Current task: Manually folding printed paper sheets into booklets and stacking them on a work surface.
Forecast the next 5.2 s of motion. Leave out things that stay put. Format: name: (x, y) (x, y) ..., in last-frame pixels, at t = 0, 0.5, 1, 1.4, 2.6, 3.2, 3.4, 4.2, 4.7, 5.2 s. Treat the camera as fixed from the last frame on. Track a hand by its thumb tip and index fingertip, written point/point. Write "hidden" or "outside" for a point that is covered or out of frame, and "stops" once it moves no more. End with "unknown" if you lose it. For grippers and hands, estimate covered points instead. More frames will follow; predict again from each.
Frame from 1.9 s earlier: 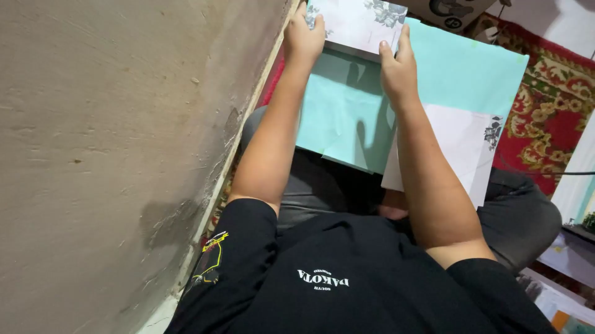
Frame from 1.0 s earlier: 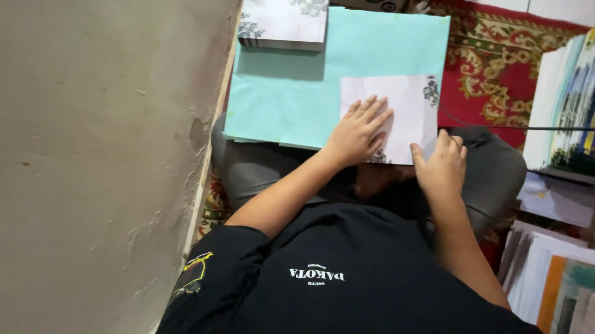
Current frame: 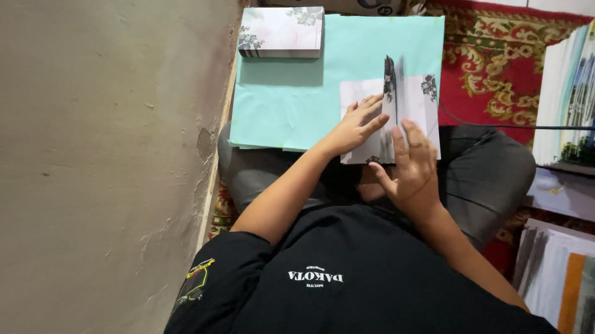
pink floral printed sheets: (385, 116) (380, 116) (365, 116) (355, 122) (354, 123) (356, 123) (354, 121) (358, 119) (356, 119) (330, 113)
left hand: (390, 118)/(387, 101) (378, 119)/(381, 103) (366, 115)/(370, 99) (346, 118)/(353, 90) (369, 103)/(372, 78) (369, 105)/(375, 79) (372, 101)/(377, 77) (389, 97)/(385, 68) (359, 161)/(372, 142) (310, 147)/(322, 132)
right hand: (369, 162)/(394, 126) (399, 159)/(417, 115) (383, 142)/(384, 114) (383, 145)/(376, 119) (380, 121)/(373, 90) (381, 122)/(377, 95) (377, 125)/(378, 97) (383, 152)/(385, 120) (387, 147)/(384, 120) (384, 147)/(384, 121)

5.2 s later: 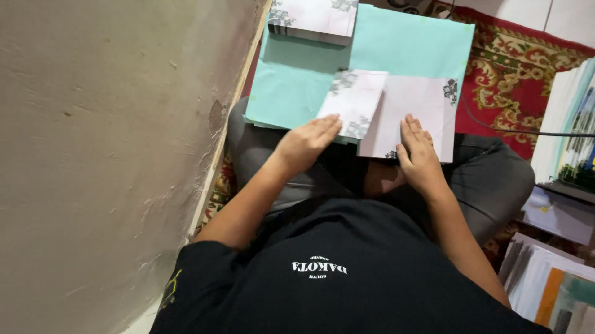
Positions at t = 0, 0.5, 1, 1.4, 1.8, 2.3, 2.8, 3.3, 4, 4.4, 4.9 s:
pink floral printed sheets: (353, 104) (302, 99) stops
pink floral printed sheets: (409, 119) (409, 119) (407, 117) (407, 115) (383, 113) (377, 116) stops
left hand: (328, 135)/(343, 122) (344, 153)/(355, 124) (403, 131)/(410, 104) (412, 128)/(406, 102) (364, 95)/(379, 73) (399, 109)/(405, 83) (396, 107)/(399, 80) (398, 108)/(403, 83) (398, 95)/(398, 73) (397, 97)/(397, 73) (411, 107)/(410, 76)
right hand: (398, 146)/(401, 121) (396, 149)/(403, 122) (412, 145)/(436, 124) (414, 152)/(439, 126) (378, 160)/(391, 133) (400, 158)/(394, 134) (401, 153)/(398, 123) (402, 117)/(406, 88) (400, 117)/(405, 88) (401, 146)/(400, 113) (399, 154)/(404, 123)

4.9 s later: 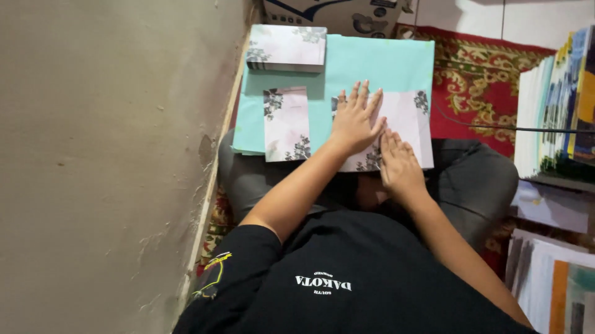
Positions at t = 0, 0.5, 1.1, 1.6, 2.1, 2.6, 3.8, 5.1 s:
pink floral printed sheets: (357, 133) (355, 133) (312, 131) (281, 124) stops
left hand: (385, 119)/(380, 91) (378, 166)/(380, 131) (325, 161)/(334, 144) (303, 163)/(300, 143) (382, 145)/(382, 116) (384, 139)/(377, 115) (374, 122)/(378, 113) (377, 123)/(374, 111)
right hand: (382, 164)/(382, 135) (382, 131)/(384, 104) (382, 126)/(384, 102) (382, 128)/(388, 109) (402, 140)/(417, 120) (389, 149)/(403, 121) (405, 146)/(407, 124) (386, 164)/(376, 155)

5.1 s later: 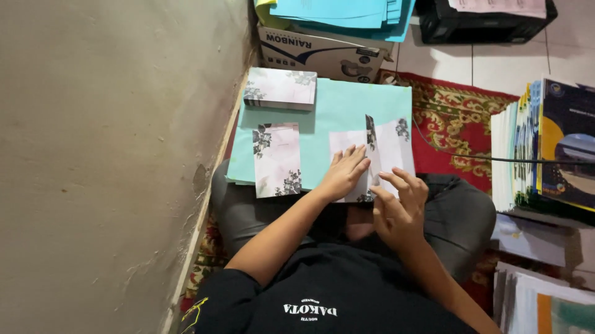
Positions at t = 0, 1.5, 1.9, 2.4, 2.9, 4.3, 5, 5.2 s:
pink floral printed sheets: (367, 160) (346, 169) (346, 170) (344, 170) (344, 169) (345, 167) (348, 168) (342, 178)
left hand: (370, 160)/(366, 149) (360, 151)/(357, 129) (360, 153)/(357, 131) (360, 154)/(361, 134) (357, 151)/(362, 131) (367, 146)/(367, 125) (360, 161)/(374, 139) (352, 232)/(368, 186)
right hand: (379, 198)/(370, 190) (371, 193)/(364, 166) (367, 163)/(364, 140) (366, 157)/(364, 135) (369, 188)/(364, 163) (371, 196)/(365, 168) (381, 174)/(381, 151) (381, 174)/(381, 152)

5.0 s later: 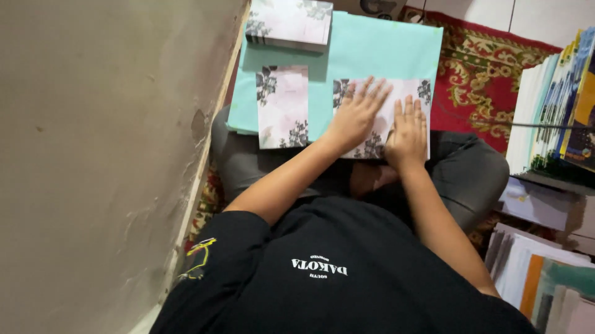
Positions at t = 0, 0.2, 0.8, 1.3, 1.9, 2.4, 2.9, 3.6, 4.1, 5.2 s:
pink floral printed sheets: (358, 119) (351, 130) (282, 105) stops
pink floral printed sheets: hidden (387, 118) (387, 118) (387, 118) (383, 117) (379, 111) (364, 113) (355, 121) stops
left hand: (373, 112)/(391, 87) (356, 187)/(379, 140) (291, 132)/(303, 116) (387, 128)/(391, 108) (383, 128)/(386, 101) (384, 113)/(383, 96) (365, 116)/(361, 86) (376, 109)/(382, 82) (368, 107)/(364, 77) (367, 107)/(366, 82)
right hand: (394, 128)/(398, 101) (394, 128)/(397, 102) (387, 125)/(396, 101) (391, 130)/(401, 112) (405, 143)/(434, 122) (371, 141)/(385, 109) (375, 128)/(379, 103) (381, 138)/(380, 109) (379, 135)/(381, 107) (379, 143)/(381, 116)

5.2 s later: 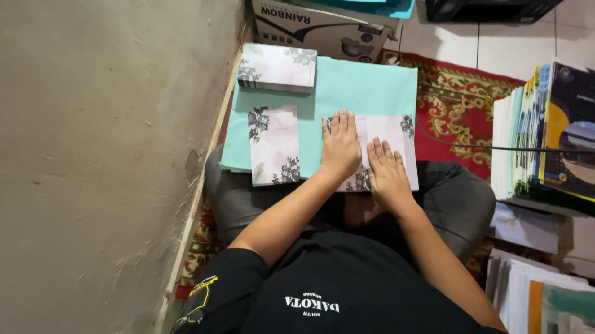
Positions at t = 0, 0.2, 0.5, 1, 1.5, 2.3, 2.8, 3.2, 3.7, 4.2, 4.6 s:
pink floral printed sheets: (346, 154) (345, 151) (346, 152) (344, 152) (345, 149) (273, 133) (273, 139) stops
pink floral printed sheets: hidden hidden hidden hidden hidden (371, 148) (371, 148) (374, 147) (377, 142) (374, 139) (351, 145)
left hand: (355, 138)/(352, 115) (364, 138)/(362, 115) (366, 133)/(368, 113) (363, 137)/(360, 114) (364, 176)/(371, 150) (288, 166)/(304, 152) (328, 171)/(333, 153) (371, 159)/(378, 140) (385, 151)/(377, 138) (374, 141)/(372, 131) (342, 134)/(342, 108)
right hand: (370, 170)/(369, 145) (366, 140)/(366, 118) (369, 148)/(369, 124) (369, 156)/(365, 129) (375, 126)/(374, 98) (369, 125)/(372, 109) (385, 164)/(398, 145) (390, 168)/(420, 153) (394, 169)/(403, 144) (361, 180)/(375, 147) (364, 162)/(365, 138)

